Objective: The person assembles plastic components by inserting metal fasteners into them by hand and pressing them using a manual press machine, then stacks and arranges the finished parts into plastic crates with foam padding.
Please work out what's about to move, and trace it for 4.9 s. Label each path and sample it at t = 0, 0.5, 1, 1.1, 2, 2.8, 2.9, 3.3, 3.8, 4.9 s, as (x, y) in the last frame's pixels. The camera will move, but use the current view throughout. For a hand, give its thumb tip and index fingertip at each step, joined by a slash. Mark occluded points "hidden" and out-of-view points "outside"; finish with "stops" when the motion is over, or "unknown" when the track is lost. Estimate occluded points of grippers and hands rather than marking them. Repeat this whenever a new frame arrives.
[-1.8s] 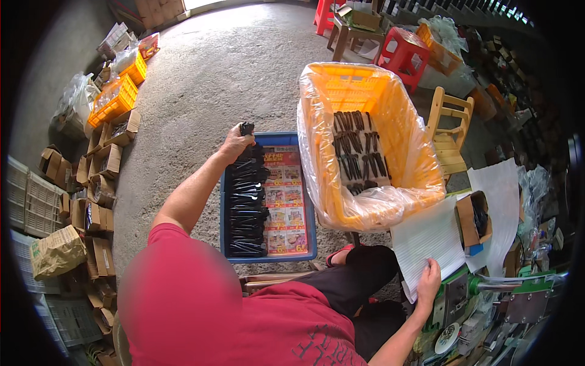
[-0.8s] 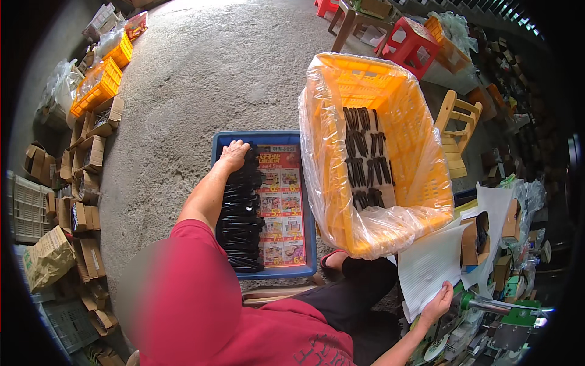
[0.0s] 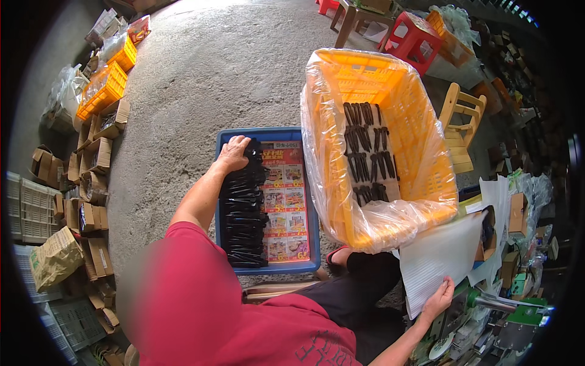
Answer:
bunch of black plastic parts: (378, 192) (378, 192) (378, 192) (378, 192) (365, 197) (357, 196) (357, 196) (355, 198) (354, 199) (397, 160)
left hand: (244, 156)/(249, 139) (298, 164)/(306, 147) (410, 174)/(416, 172) (410, 176)/(416, 175) (369, 207)/(376, 202) (361, 206)/(370, 203) (360, 206)/(369, 202) (358, 205)/(366, 204) (359, 207)/(363, 207) (389, 165)/(395, 158)
right hand: (446, 282)/(448, 277) (443, 288)/(446, 282) (441, 312)/(446, 305) (441, 317)/(446, 309) unknown

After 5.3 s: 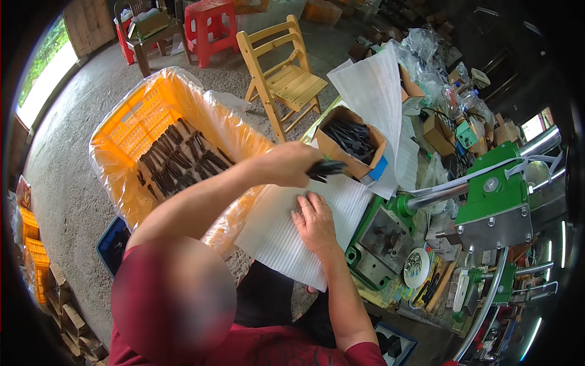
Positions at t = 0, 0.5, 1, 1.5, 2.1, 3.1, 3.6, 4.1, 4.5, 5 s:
bunch of black plastic parts: (324, 169) (338, 183) stops
bunch of black plastic parts: hidden hidden hidden hidden (204, 217) (205, 221) (200, 219) (191, 150) (341, 179) (350, 184)
left hand: (301, 178)/(311, 165) (326, 182)/(332, 180) (321, 195)/(333, 181) (322, 194)/(340, 172) (210, 181)/(213, 173) (214, 226)/(221, 220) (209, 219)/(214, 213) (186, 162)/(187, 153) (324, 182)/(330, 176) (341, 189)/(346, 178)
right hand: (295, 214)/(302, 197) (293, 216)/(299, 197) (295, 215)/(301, 198) (302, 224)/(307, 209) (317, 233)/(322, 219) (316, 234)/(323, 220) (315, 234)/(320, 221) (308, 233)/(315, 219) stops

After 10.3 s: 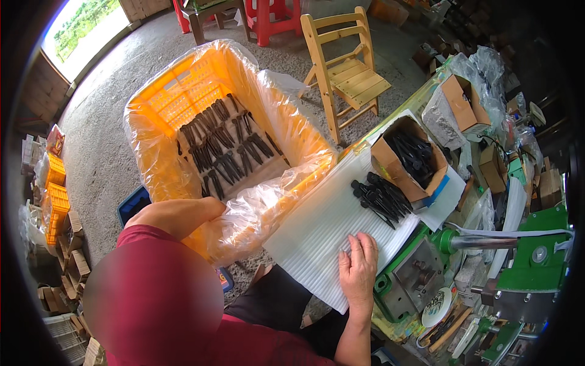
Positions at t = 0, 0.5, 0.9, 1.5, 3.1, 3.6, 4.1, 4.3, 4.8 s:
bunch of black plastic parts: (218, 211) (245, 141) (382, 189) (388, 193) hidden hidden hidden hidden hidden
bunch of black plastic parts: (254, 152) (254, 152) (254, 152) (254, 152) (253, 156) (246, 166) (244, 169) (243, 170) (239, 163)
left hand: (218, 218)/(223, 216) (234, 154)/(237, 146) (372, 187)/(379, 182) (382, 186)/(392, 181) (243, 158)/(260, 147) (244, 161)/(254, 157) (244, 165)/(248, 163) (244, 166)/(247, 164) (234, 160)/(240, 157)

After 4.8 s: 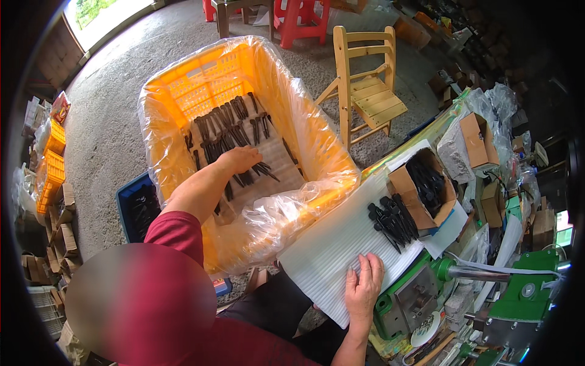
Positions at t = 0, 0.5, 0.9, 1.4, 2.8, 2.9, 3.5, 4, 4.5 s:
bunch of black plastic parts: (255, 167) (279, 123) (374, 217) (396, 240) (404, 242) (402, 255) stops
slim black plastic part: hidden hidden hidden (398, 263) (391, 311) (392, 316) (367, 331) (359, 328) (356, 328)
left hand: (250, 162)/(256, 160) (262, 130)/(269, 121) (349, 200)/(359, 195) (374, 221)/(379, 217) (391, 213)/(410, 205) (393, 228)/(415, 219) (363, 344)/(369, 338) (358, 340)/(359, 338) (357, 336)/(355, 336)
right hand: (351, 270)/(363, 257) (351, 266)/(361, 254) (381, 272)/(394, 260) (402, 276)/(403, 275) (391, 326)/(392, 323) (392, 331)/(391, 326) (374, 342)/(362, 339) (367, 345)/(354, 344) (367, 348)/(356, 343)

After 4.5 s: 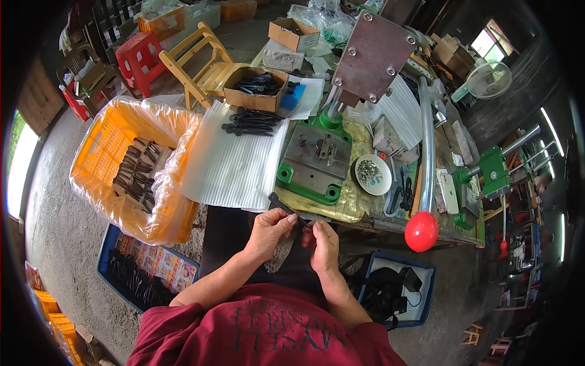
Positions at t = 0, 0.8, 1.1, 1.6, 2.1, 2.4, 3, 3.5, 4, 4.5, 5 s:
slim black plastic part: (287, 210) (305, 214) (294, 218) (292, 228) (293, 230) (294, 231) (293, 228) (294, 203) (284, 203) stops
small metal fastener: hidden hidden hidden hidden hidden (374, 179) (375, 181) (339, 203) (312, 221) (308, 224) (306, 218)
left hand: (294, 216)/(295, 219) (313, 222)/(316, 219) (304, 225)/(306, 225) (299, 235)/(301, 236) unknown
right hand: (319, 222)/(308, 226) (324, 225)/(316, 230) (363, 205)/(361, 206) (375, 185)/(377, 184) (372, 185)/(375, 184) (375, 182)/(377, 179) (375, 182)/(379, 179) (340, 204)/(347, 197) (314, 221)/(323, 211) (311, 225)/(319, 214) (310, 215)/(321, 209)

